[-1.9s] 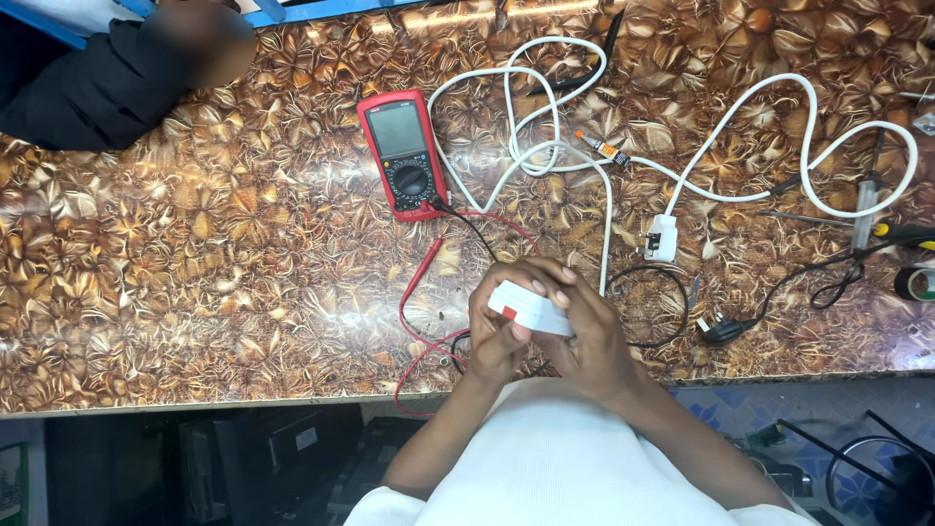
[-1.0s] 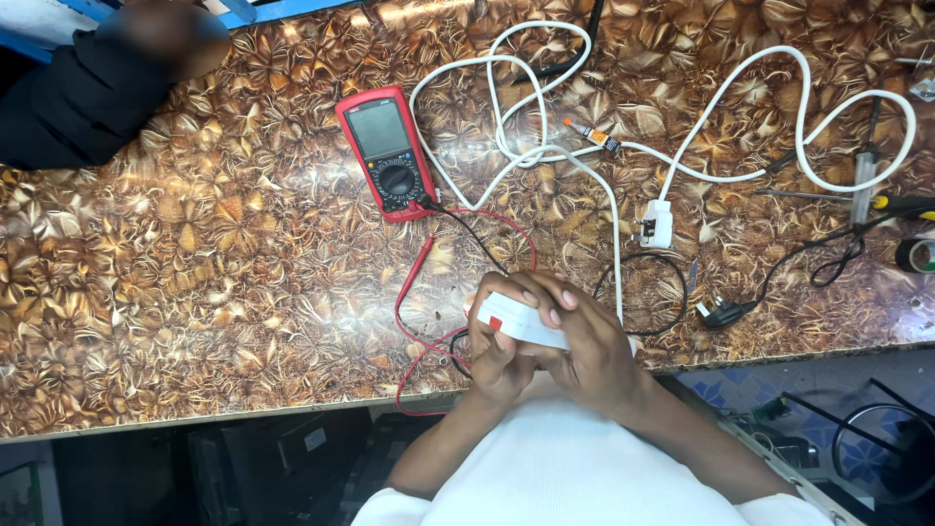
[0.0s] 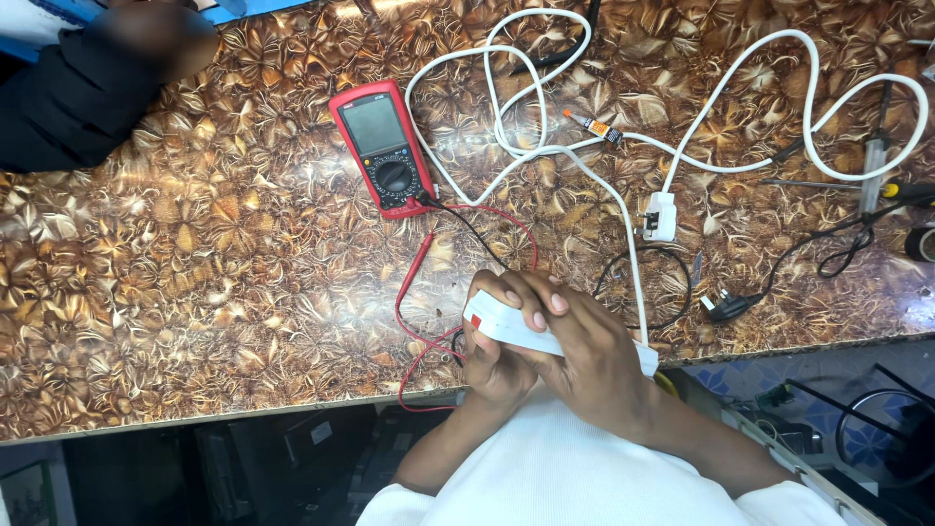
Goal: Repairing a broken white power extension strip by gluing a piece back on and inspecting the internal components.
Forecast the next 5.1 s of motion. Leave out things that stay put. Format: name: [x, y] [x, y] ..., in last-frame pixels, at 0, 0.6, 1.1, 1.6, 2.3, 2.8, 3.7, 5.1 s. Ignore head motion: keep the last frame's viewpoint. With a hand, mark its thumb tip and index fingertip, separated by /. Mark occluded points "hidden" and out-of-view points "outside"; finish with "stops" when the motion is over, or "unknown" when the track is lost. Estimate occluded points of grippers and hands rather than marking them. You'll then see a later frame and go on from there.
white power extension strip: [535, 330] [546, 374] [547, 375] [550, 366] [556, 345] [562, 330] [580, 261] [567, 277]
left hand: [475, 338]/[512, 304] [460, 395]/[498, 352] [460, 396]/[499, 356] [471, 379]/[504, 343] [496, 351]/[526, 316] [506, 329]/[536, 301] [537, 226]/[573, 226] [521, 265]/[567, 252]
right hand: [511, 344]/[530, 312] [517, 397]/[538, 347] [521, 400]/[539, 349] [530, 381]/[543, 333] [535, 357]/[551, 317] [548, 351]/[558, 301] [561, 267]/[567, 247] [561, 294]/[567, 270]

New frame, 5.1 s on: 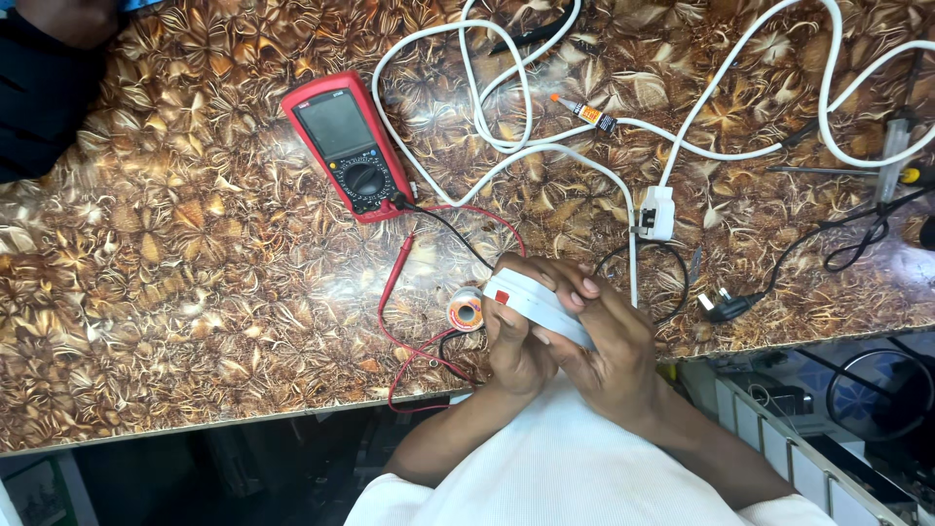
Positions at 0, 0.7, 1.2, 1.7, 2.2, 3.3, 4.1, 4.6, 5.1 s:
white power extension strip: [552, 313] [555, 365] [519, 347] [535, 330] [538, 334] [523, 342] [527, 340] [532, 341] [533, 347]
small metal blade: [695, 263] [695, 263] [695, 263] hidden hidden [535, 297] [548, 311] [553, 302] [551, 303]
left hand: [499, 310]/[552, 286] [463, 358]/[533, 328] [417, 329]/[482, 302] [443, 283]/[502, 275] [459, 285]/[519, 278] [478, 253]/[521, 273] [484, 253]/[534, 272] [488, 258]/[537, 273] [494, 264]/[542, 282]
right hand: [547, 328]/[554, 298] [538, 379]/[551, 337] [581, 386]/[579, 339] [724, 278]/[732, 271] [696, 279]/[705, 275] [552, 305]/[549, 309] [573, 310]/[553, 302] [578, 299]/[561, 293] [577, 295]/[561, 291]

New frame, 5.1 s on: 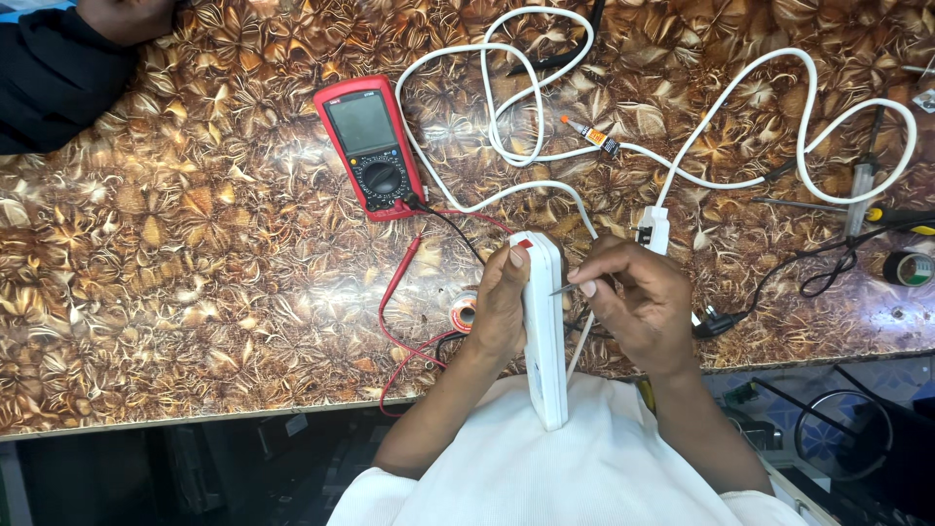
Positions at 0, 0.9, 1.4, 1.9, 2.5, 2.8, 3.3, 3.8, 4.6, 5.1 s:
white power extension strip: [545, 330] [552, 339] [557, 343] [558, 344] [564, 350] [564, 348] [559, 348] stops
small metal blade: [564, 289] [577, 287] [575, 295] [595, 266] [593, 262] [594, 271] [567, 330] [580, 285] [587, 288] [569, 333]
left hand: [515, 249]/[555, 272] [530, 257]/[569, 286] [529, 258]/[570, 285] [534, 258]/[573, 286] [546, 269]/[579, 296] [543, 265]/[578, 295] [533, 269]/[569, 292] [527, 262]/[566, 287] [533, 268]/[567, 293] [529, 264]/[560, 290]
right hand: [590, 281]/[576, 276] [600, 278]/[585, 273] [597, 287]/[580, 281] [621, 272]/[608, 264] [615, 267]/[600, 261] [619, 271]/[602, 265] [595, 306]/[577, 306] [608, 294]/[588, 288] [608, 294]/[591, 294] [599, 309]/[578, 311]

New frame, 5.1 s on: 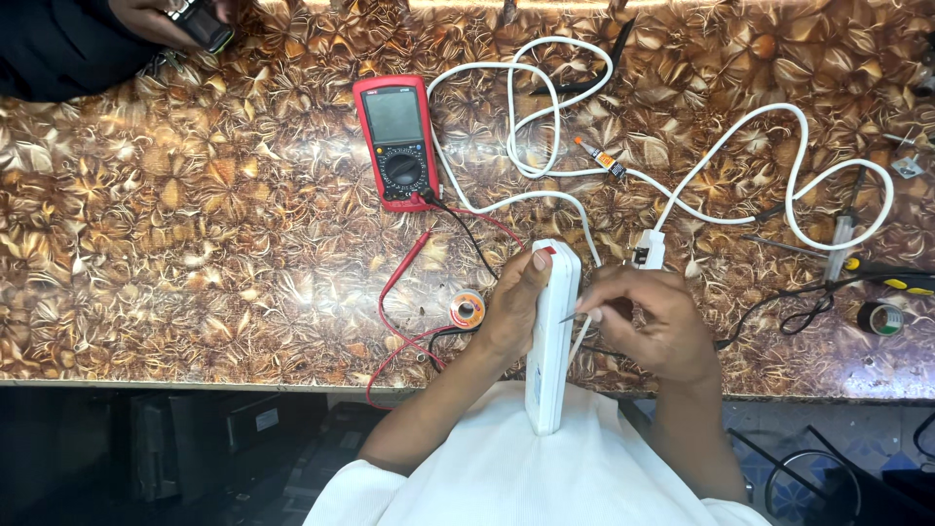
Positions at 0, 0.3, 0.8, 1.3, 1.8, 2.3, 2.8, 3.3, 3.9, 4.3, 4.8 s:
white power extension strip: [552, 336] [550, 335] [549, 336] [555, 337] [552, 333] [542, 324] [548, 317] [551, 316] [584, 341] [592, 366] [596, 375]
small metal blade: [571, 317] [568, 316] [598, 274] [570, 306] [615, 285] [618, 305] [623, 309] [622, 313] [630, 347] [640, 368] [640, 383]
left hand: [540, 251]/[564, 283] [541, 249]/[562, 279] [544, 254]/[567, 284] [548, 256]/[573, 285] [538, 251]/[569, 283] [516, 272]/[558, 282] [563, 357]/[571, 308] [567, 352]/[551, 261] [628, 391]/[602, 322] [619, 421]/[615, 352] [618, 434]/[622, 365]
right hand: [601, 298]/[582, 296] [596, 299]/[581, 297] [621, 285]/[605, 280] [603, 298]/[585, 292] [649, 288]/[636, 280] [651, 308]/[639, 300] [655, 320]/[648, 309] [651, 323]/[647, 314] [651, 356]/[658, 345] [663, 382]/[661, 371] [650, 385]/[650, 381]

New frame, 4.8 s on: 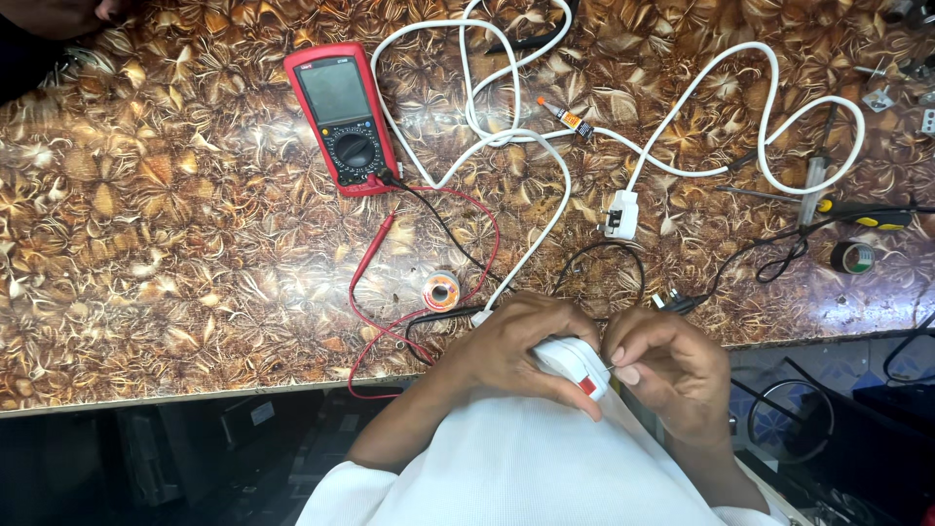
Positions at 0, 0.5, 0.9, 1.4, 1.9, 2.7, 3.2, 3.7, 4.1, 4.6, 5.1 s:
left hand: [591, 419]/[591, 348] [592, 423]/[593, 353] [595, 415]/[596, 348] [598, 408]/[598, 341] [599, 406]/[597, 340] [603, 405]/[600, 338] stops
right hand: [619, 368]/[619, 364] [612, 370]/[607, 364] [614, 367]/[609, 363] [623, 371]/[620, 362] [621, 375]/[614, 364] [631, 383]/[618, 376] [630, 390]/[617, 379] [623, 386]/[613, 374] stops

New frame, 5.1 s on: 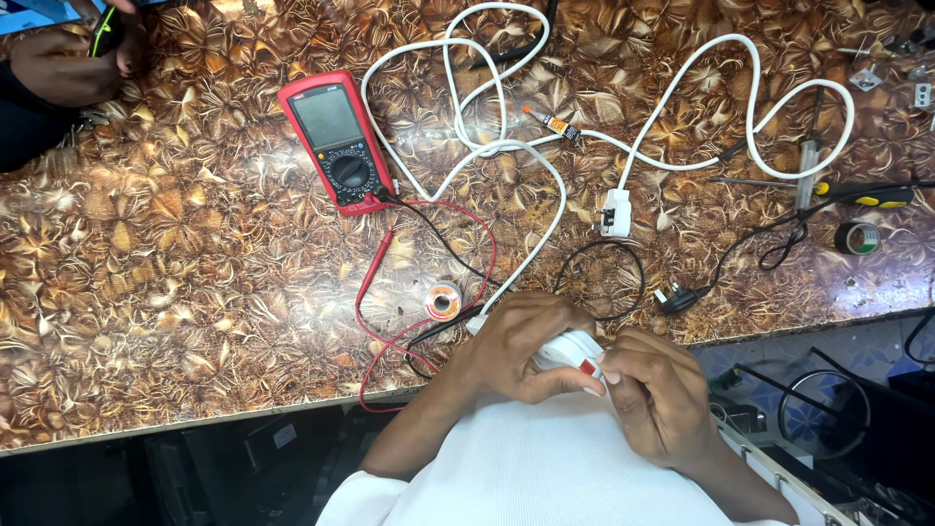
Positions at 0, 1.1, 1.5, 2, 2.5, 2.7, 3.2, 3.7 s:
white power extension strip: [565, 351] [568, 346] [563, 340] [568, 340] [586, 342] [581, 348] [574, 339] [582, 335]
left hand: [601, 396]/[589, 334] [604, 386]/[590, 326] [630, 374]/[604, 333] [639, 370]/[625, 336] [619, 370]/[610, 332] [599, 366]/[589, 339] [590, 341]/[576, 318] [608, 353]/[585, 317]
right hand: [611, 376]/[604, 368] [614, 368]/[604, 358] [642, 361]/[627, 352] [659, 352]/[631, 355] [653, 348]/[628, 346] [657, 360]/[622, 350] [691, 360]/[653, 352] [715, 369]/[678, 359]

